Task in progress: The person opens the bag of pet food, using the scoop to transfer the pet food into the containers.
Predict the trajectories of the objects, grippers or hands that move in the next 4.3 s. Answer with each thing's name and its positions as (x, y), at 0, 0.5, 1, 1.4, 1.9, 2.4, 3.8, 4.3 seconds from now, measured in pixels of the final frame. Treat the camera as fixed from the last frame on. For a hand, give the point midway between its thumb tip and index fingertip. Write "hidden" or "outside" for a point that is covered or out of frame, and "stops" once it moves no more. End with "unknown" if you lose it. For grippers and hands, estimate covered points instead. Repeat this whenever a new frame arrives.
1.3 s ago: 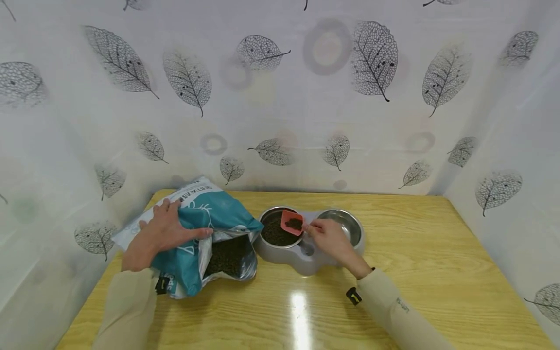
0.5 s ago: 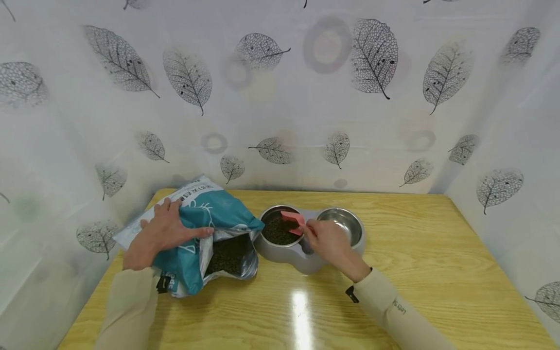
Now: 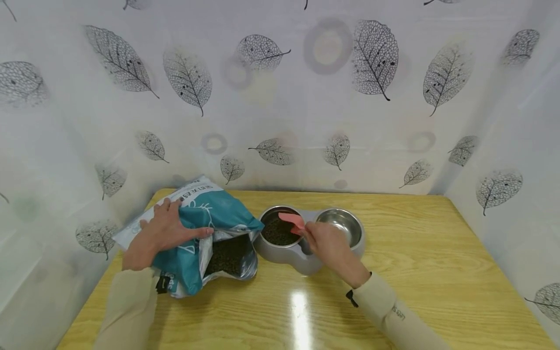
pink plastic scoop: (294, 223) (292, 221) (298, 218) (299, 224) (280, 246) (261, 261) (242, 265) (237, 259)
right hand: (305, 237) (305, 234) (309, 232) (313, 236) (303, 257) (275, 274) (249, 275) (252, 274)

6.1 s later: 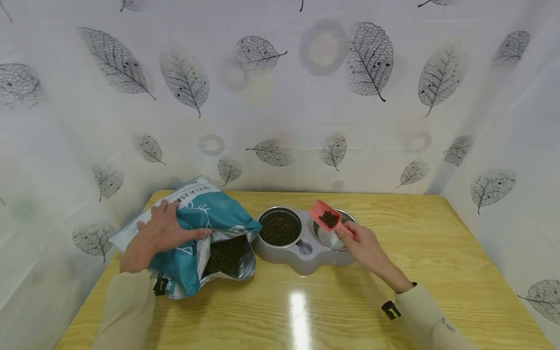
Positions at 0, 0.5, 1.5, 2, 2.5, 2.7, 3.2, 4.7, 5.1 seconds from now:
pink plastic scoop: (327, 217) (344, 222) (338, 220) (304, 242) (266, 260) (253, 261) (238, 252) (242, 263) (241, 262)
right hand: (336, 235) (355, 239) (350, 238) (323, 259) (284, 274) (269, 276) (255, 264) (252, 273) (256, 274)

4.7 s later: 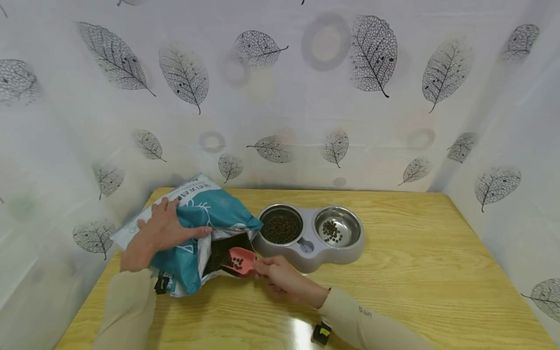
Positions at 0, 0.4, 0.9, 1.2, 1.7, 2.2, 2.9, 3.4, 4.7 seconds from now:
pink plastic scoop: (242, 261) (241, 260) (239, 256) (242, 254) (264, 248) (292, 237) (333, 228) (351, 226) (332, 228)
right hand: (253, 271) (257, 272) (259, 269) (262, 267) (282, 261) (310, 253) (349, 243) (361, 238) (345, 246)

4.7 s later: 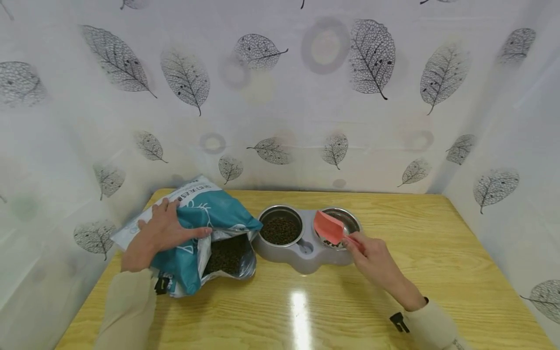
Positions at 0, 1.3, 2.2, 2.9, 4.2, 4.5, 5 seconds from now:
pink plastic scoop: (331, 228) (239, 253) (240, 262) (240, 254) (300, 231) (328, 230) (349, 227)
right hand: (344, 247) (257, 264) (251, 272) (259, 266) (318, 247) (343, 244) (362, 241)

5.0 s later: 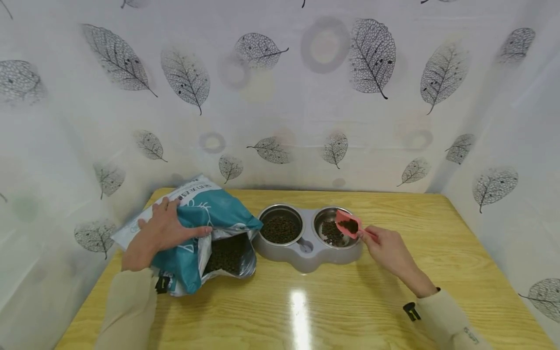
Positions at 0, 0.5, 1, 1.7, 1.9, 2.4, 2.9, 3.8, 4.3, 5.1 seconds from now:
pink plastic scoop: (349, 226) (353, 222) (332, 225) (252, 254) (243, 251) (242, 255) (242, 260) (242, 252) (254, 246) (325, 226)
right hand: (362, 240) (365, 239) (346, 242) (269, 268) (259, 266) (251, 269) (251, 270) (262, 266) (274, 261) (339, 242)

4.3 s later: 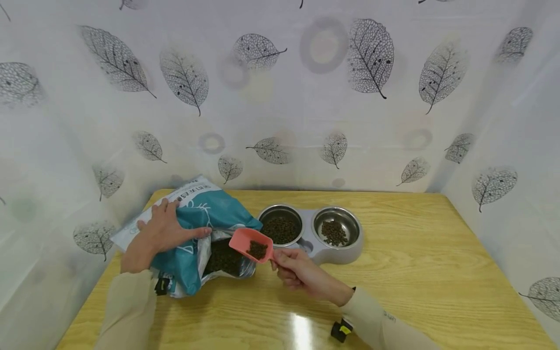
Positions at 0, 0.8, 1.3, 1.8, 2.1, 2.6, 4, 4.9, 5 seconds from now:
pink plastic scoop: (253, 246) (324, 226) (349, 226) (349, 223) (343, 228) (351, 224) (266, 261) (242, 262) (241, 262)
right hand: (274, 261) (339, 242) (361, 238) (361, 242) (357, 245) (362, 241) (281, 276) (253, 272) (252, 274)

